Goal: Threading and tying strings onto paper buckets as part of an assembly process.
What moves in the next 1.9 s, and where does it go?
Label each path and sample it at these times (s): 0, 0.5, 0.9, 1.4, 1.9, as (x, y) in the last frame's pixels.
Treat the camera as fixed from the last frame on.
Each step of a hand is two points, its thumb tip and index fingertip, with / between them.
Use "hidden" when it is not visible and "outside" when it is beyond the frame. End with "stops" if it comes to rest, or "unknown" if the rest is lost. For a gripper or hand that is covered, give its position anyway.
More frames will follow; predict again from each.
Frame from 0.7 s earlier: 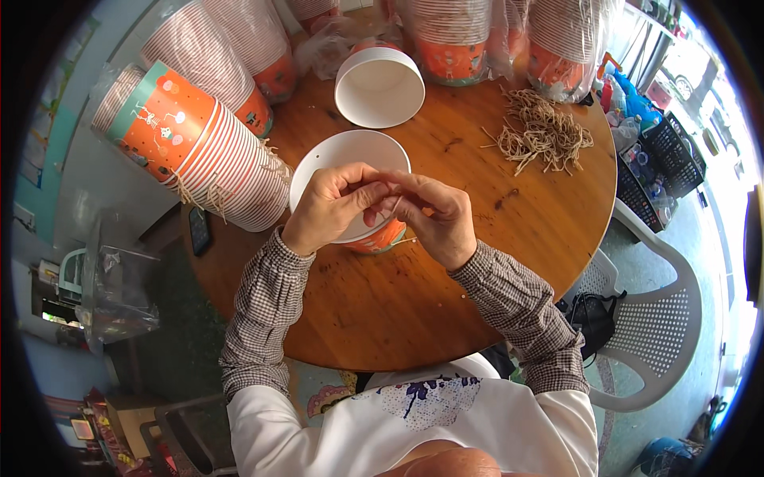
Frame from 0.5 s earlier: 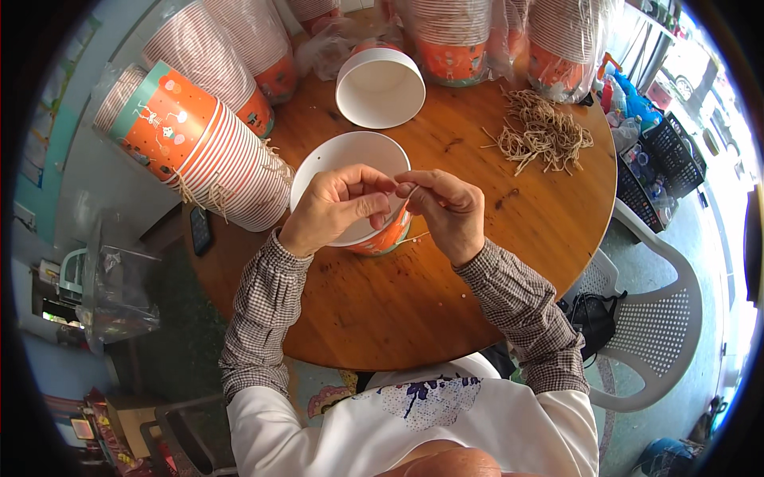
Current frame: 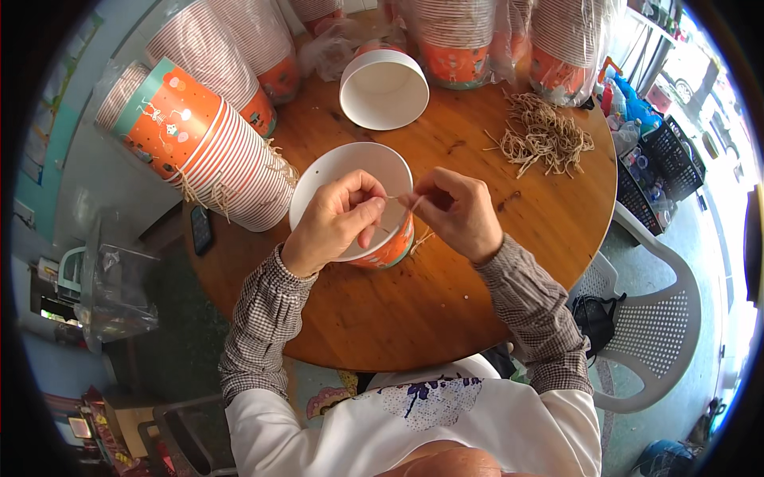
tan paper string: (408, 209) (422, 208) stops
left hand: (385, 201)/(384, 205) (403, 198)/(406, 199) (398, 194)/(403, 200) (410, 195)/(415, 199) (397, 187)/(402, 192)
right hand: (418, 196)/(428, 197) (423, 201)/(419, 192) (439, 195)/(435, 176) (437, 203)/(437, 190) (440, 196)/(441, 187)

